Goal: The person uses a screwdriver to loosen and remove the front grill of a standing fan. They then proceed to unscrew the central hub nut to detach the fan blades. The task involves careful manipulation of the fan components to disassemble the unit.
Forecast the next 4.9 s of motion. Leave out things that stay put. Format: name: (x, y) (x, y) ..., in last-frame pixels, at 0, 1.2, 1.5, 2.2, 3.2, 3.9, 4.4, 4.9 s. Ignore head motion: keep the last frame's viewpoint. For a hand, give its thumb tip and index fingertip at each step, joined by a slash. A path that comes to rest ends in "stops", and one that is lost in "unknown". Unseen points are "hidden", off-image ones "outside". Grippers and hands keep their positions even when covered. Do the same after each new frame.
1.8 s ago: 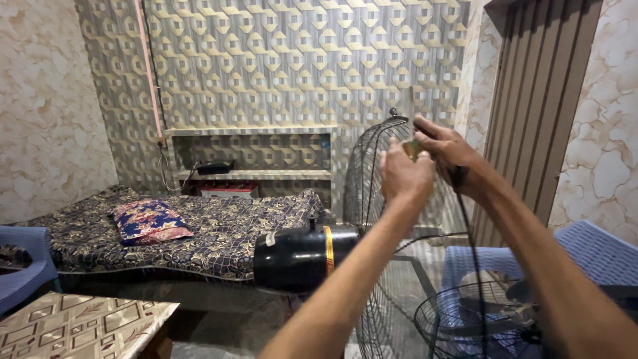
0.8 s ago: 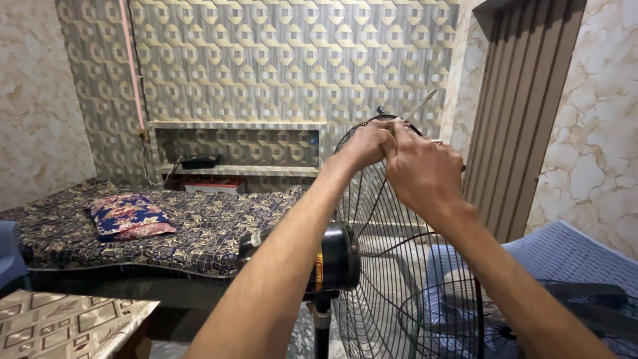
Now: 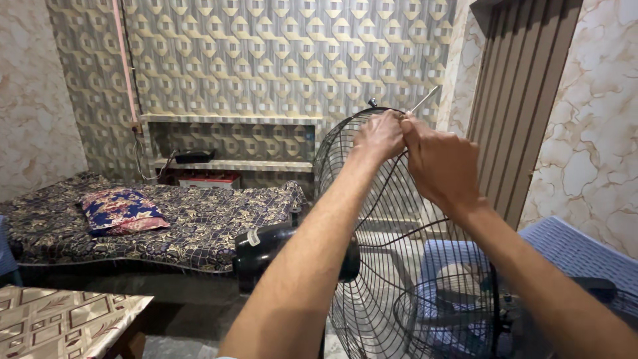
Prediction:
green-handled screwdriver: (409, 114) (402, 123) (402, 124) (385, 142) (305, 177) stops
left hand: (410, 119)/(402, 124) (397, 141)/(392, 118) (401, 143)/(395, 127) (373, 162)/(366, 147) (318, 170)/(308, 168) (317, 166)/(307, 165) stops
right hand: (408, 125)/(410, 121) (401, 136)/(410, 103) (399, 141)/(408, 105) (392, 147)/(396, 126) (371, 167)/(380, 120) stops

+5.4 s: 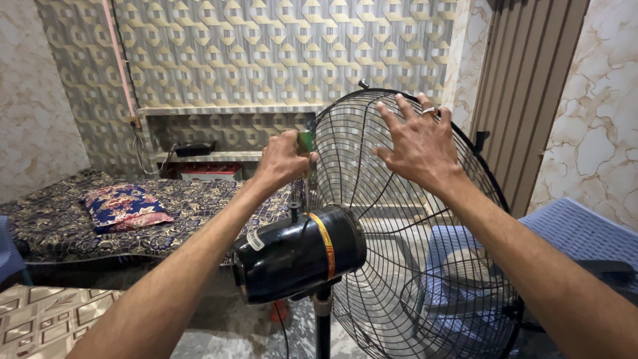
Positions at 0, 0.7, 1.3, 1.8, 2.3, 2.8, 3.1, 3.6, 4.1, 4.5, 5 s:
left hand: (315, 154)/(307, 153) (313, 155)/(306, 154) (315, 155)/(307, 155) (313, 156)/(306, 156) (315, 157)/(306, 155) (320, 125)/(320, 118) (312, 123)/(328, 128) (311, 121)/(315, 128) (324, 122)/(329, 133) (315, 101)/(308, 134) (320, 103)/(315, 137)
right hand: (373, 154)/(380, 105) (374, 154)/(380, 105) (373, 153)/(380, 105) (373, 154)/(379, 104) (309, 206)/(309, 195) (307, 205)/(304, 206) stops

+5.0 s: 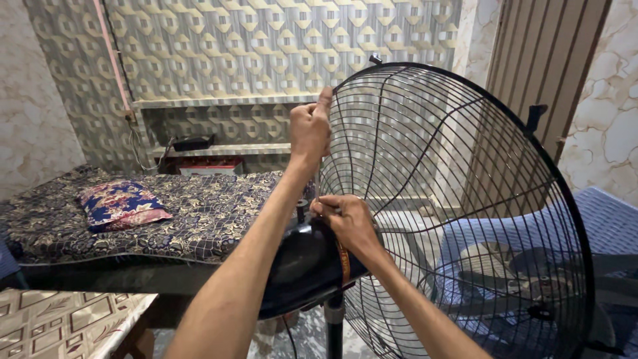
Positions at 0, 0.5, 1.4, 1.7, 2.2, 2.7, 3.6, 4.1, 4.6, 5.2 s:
left hand: (326, 89)/(321, 127) (321, 91)/(321, 130) (332, 128)/(309, 123) (313, 110)/(331, 112) (333, 124)/(318, 121) (326, 128)/(324, 122) (326, 123)/(314, 117) (319, 119)/(325, 115) (329, 125)/(321, 116) (334, 128)/(321, 123)

